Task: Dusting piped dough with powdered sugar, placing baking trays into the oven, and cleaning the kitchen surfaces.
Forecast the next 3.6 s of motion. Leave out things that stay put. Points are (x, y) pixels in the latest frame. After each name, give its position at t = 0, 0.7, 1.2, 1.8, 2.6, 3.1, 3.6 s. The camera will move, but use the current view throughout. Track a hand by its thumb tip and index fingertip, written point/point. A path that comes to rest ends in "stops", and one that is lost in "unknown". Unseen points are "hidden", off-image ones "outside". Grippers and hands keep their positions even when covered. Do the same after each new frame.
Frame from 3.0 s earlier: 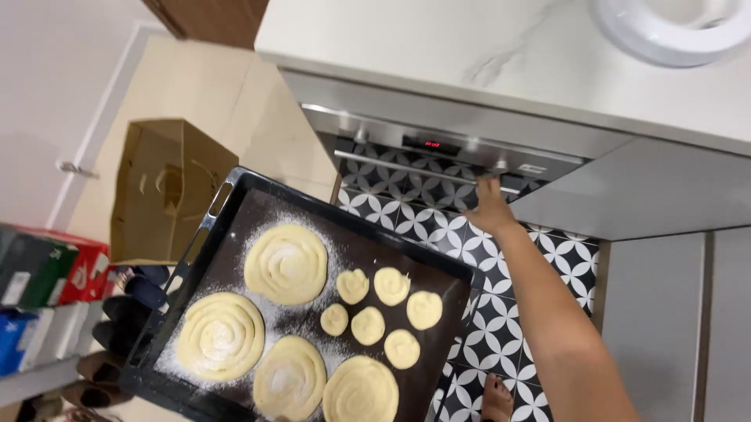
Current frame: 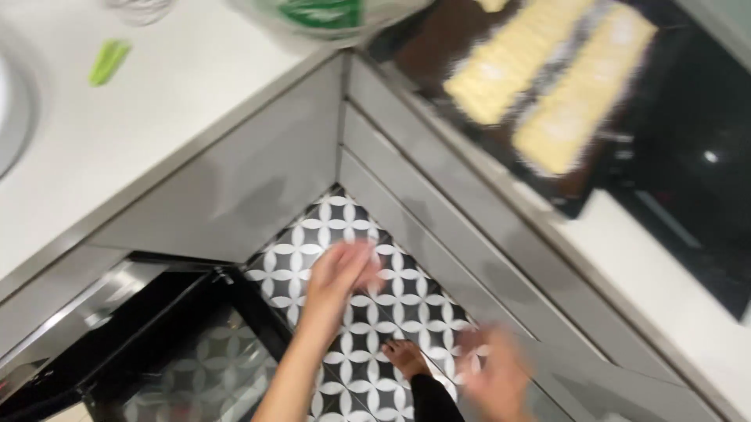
black baking tray with rows of dough strips: (534, 70) (544, 202) outside (140, 408) (137, 334) (88, 340) hidden
glass oven door: (194, 358) (194, 358) (194, 358) (194, 358) (194, 358) (205, 388) (112, 395)
left hand: (360, 254)/(368, 249) (436, 275)/(442, 279) outside outside outside outside outside
right hand: (464, 346)/(472, 333) (683, 270)/(608, 295) outside (233, 398)/(228, 392) (191, 335)/(186, 327) (142, 361)/(139, 356) outside

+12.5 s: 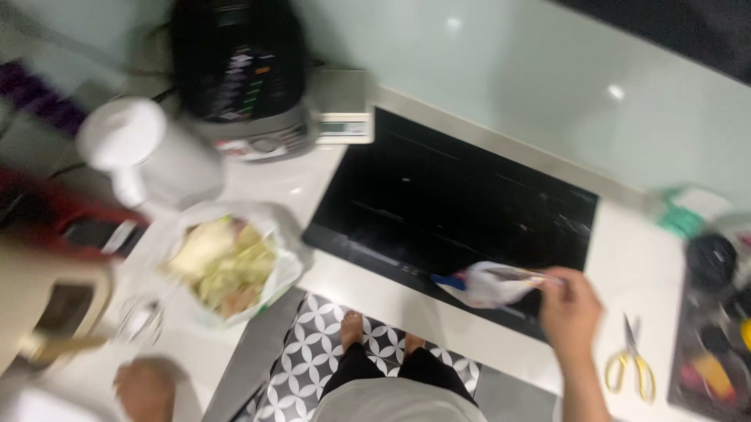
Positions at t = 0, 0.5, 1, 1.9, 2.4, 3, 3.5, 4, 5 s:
printed powdered sugar packet: (493, 285) (491, 286) (507, 292) (569, 314) (668, 372) (705, 382) (750, 393) (715, 378) (671, 378)
lime green bag clip: hidden (411, 285) (456, 295) (561, 319) (737, 380) outside outside outside (656, 356)
left hand: (156, 366)/(141, 370) (425, 318)/(426, 262) (499, 317)/(502, 301) (582, 306)/(588, 302) outside outside outside outside (679, 372)/(673, 365)
right hand: (549, 277)/(549, 274) (508, 306)/(521, 272) (515, 323)/(528, 289) (611, 345)/(613, 338) (715, 403)/(715, 400) outside outside outside (696, 386)/(699, 371)

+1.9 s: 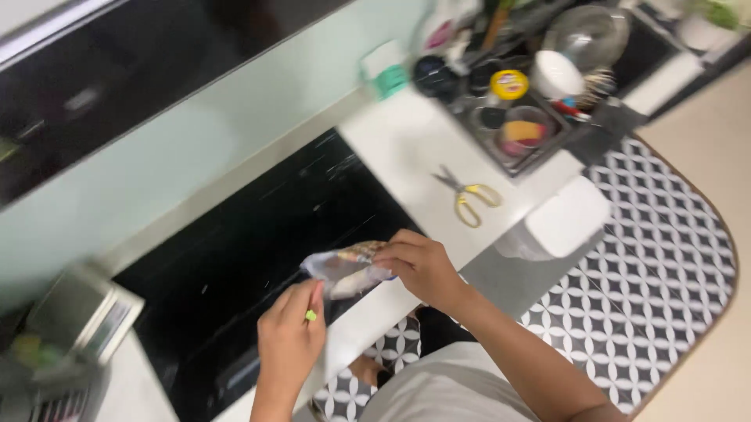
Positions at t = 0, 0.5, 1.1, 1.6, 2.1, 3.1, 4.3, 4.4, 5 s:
printed powdered sugar packet: (350, 268) (453, 204) (474, 183) (489, 165) (477, 172) (466, 198) (458, 198) (458, 198) (463, 177)
lime green bag clip: (310, 315) (422, 218) (510, 202) (540, 192) (537, 214) (442, 201) (447, 199) (446, 200) (450, 214)
small metal sieve: hidden (477, 178) (529, 104) (599, 89) (633, 63) (577, 67) (577, 67) (577, 67) hidden
left hand: (316, 285)/(312, 280) (434, 190)/(435, 181) (501, 172)/(513, 156) (542, 174)/(548, 156) (537, 198)/(534, 189) (463, 191)/(457, 191) (468, 202)/(440, 195) (468, 202)/(441, 194) (429, 217)/(431, 206)
right hand: (383, 260)/(376, 256) (486, 193)/(484, 191) (509, 175)/(506, 155) (580, 137)/(573, 141) (629, 97)/(624, 99) (473, 192)/(465, 180) (460, 197)/(453, 189) (461, 196)/(454, 189) (487, 204)/(468, 198)

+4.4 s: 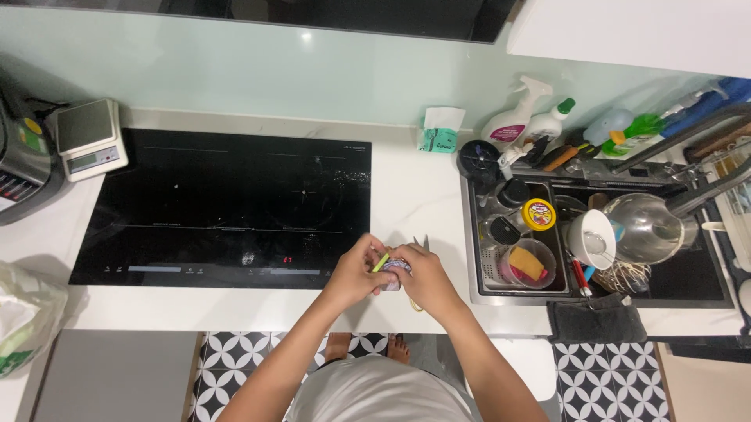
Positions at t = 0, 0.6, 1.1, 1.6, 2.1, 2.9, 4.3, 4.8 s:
printed powdered sugar packet: (393, 270) (431, 260) (473, 270) (425, 357) outside outside outside outside
lime green bag clip: (380, 263) (384, 279) (392, 295) (407, 325) outside outside hidden outside
white plastic shopping bag with green print: (26, 316) (26, 316) (26, 316) (26, 316) (26, 316) (26, 316) (26, 316) (1, 311)
left hand: (395, 279)/(380, 255) (376, 270)/(385, 262) (408, 290)/(419, 277) (404, 333)/(396, 312) outside outside outside outside
right hand: (392, 269)/(391, 258) (404, 292)/(390, 274) (431, 321)/(422, 321) (435, 319)/(424, 277) outside outside outside outside

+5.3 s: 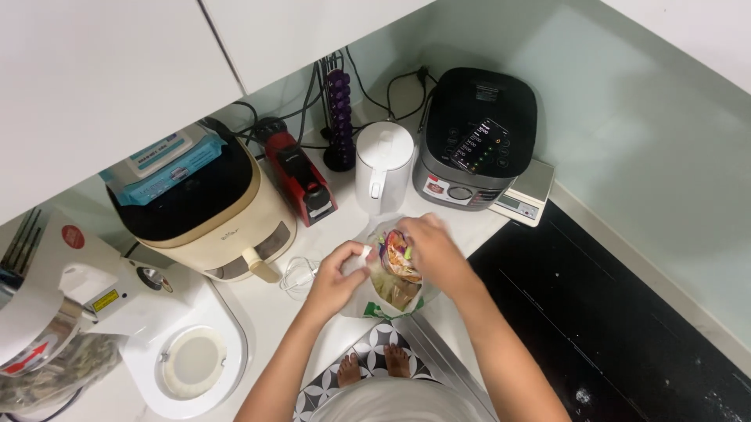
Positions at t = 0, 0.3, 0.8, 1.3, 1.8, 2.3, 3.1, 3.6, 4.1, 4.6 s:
white plastic shopping bag with green print: (393, 275) (394, 284) (376, 291) (384, 285) (388, 284) (379, 291) (380, 282) (381, 287) (389, 284) (387, 284)
left hand: (367, 272)/(364, 260) (379, 284)/(371, 258) (390, 277)/(390, 245) (395, 258)/(401, 256) (382, 246)/(376, 244) (377, 261)/(374, 261) (371, 303)/(371, 299) (382, 266)/(377, 256) (372, 259)/(370, 255) (372, 258)/(369, 249)
right hand: (419, 246)/(400, 224) (382, 275)/(375, 270) (380, 273)/(367, 259) (400, 254)/(396, 233) (393, 255)/(393, 252) (383, 249)/(387, 245) (397, 244)/(393, 244) (368, 256)/(372, 251) (375, 261)/(369, 247) (376, 265)/(378, 261)

